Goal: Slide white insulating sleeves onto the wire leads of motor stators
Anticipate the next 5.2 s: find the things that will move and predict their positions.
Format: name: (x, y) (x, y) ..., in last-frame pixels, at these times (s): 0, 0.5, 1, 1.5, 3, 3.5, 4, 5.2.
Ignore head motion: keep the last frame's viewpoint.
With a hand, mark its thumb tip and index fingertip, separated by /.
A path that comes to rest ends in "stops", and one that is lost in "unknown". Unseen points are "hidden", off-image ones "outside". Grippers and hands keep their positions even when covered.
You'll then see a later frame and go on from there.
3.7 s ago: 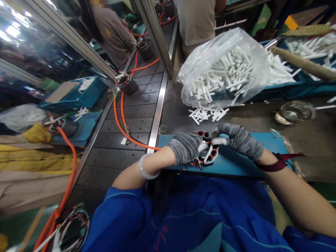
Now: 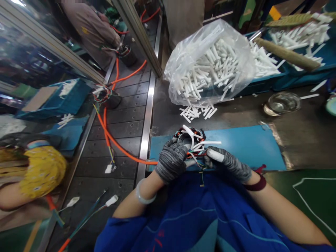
white insulating sleeve: (213, 142) (213, 141) (213, 141) (213, 141) (214, 140) (210, 135) stops
left hand: (196, 157)/(190, 147) (196, 157)/(190, 149) (197, 157)/(192, 151) (194, 163)/(197, 153) (198, 161)/(203, 151) (198, 155)/(201, 144) (198, 155)/(203, 147) (199, 154)/(203, 146)
right hand: (208, 151)/(208, 163) (212, 155)/(221, 173) (208, 153)/(220, 166) (207, 156)/(199, 152) (214, 159)/(218, 164) (213, 123)/(211, 122) (210, 111)/(205, 110) unknown

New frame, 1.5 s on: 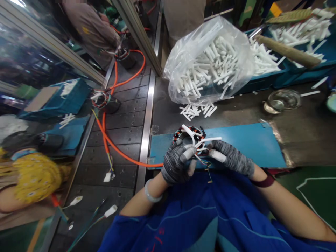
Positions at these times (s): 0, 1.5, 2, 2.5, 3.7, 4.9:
white insulating sleeve: (213, 139) (214, 138) (210, 132) stops
left hand: (194, 160)/(197, 150) (198, 159)/(203, 149) (198, 153)/(201, 142) (198, 153)/(203, 145) (199, 151)/(203, 144) (198, 152)/(200, 143)
right hand: (207, 154)/(199, 150) (213, 157)/(218, 162) (213, 121)/(211, 120) (210, 109)/(205, 108) unknown

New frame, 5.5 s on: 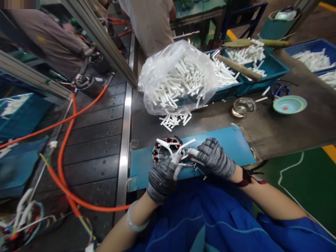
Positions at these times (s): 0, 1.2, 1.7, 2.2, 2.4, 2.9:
white insulating sleeve: (266, 91) (266, 91) (263, 93) (264, 122) (209, 151) (189, 154)

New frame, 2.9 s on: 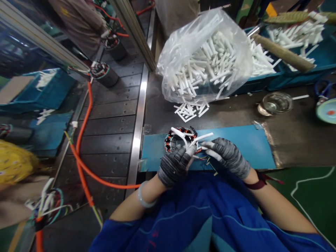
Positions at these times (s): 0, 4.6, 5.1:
motor stator with orange cable: (104, 74) (98, 94) (106, 125)
left hand: (191, 156)/(194, 147) (121, 90)/(114, 93) (119, 118)/(117, 116)
right hand: (208, 149)/(200, 146) (215, 152)/(209, 148) (213, 151)/(210, 148)

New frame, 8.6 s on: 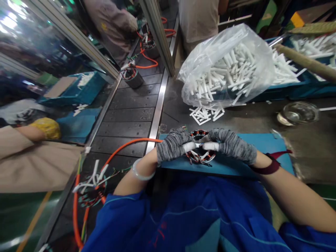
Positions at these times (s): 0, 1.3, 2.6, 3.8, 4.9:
motor stator with orange cable: (200, 147) (201, 145) (203, 142) (202, 143) (199, 139)
white insulating sleeve: hidden hidden (234, 143) (225, 149) (222, 139)
left hand: (194, 144)/(195, 145) (195, 161)/(194, 138) (192, 155)/(197, 144) (201, 159)/(199, 145) (205, 154)/(207, 147)
right hand: (202, 146)/(198, 143) (214, 151)/(215, 138) (233, 145)/(228, 142) (228, 134)/(228, 155) (230, 123)/(227, 117)

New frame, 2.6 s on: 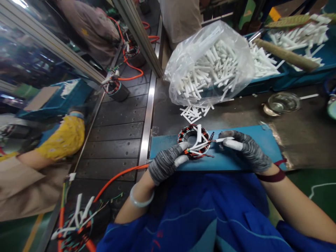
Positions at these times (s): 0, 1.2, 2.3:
white insulating sleeve: (225, 139) (216, 146) (213, 136)
left hand: (184, 155)/(189, 144) (194, 158)/(191, 144) (197, 153)/(199, 146)
right hand: (223, 141)/(219, 139) (217, 130)/(220, 152) (220, 120)/(217, 114)

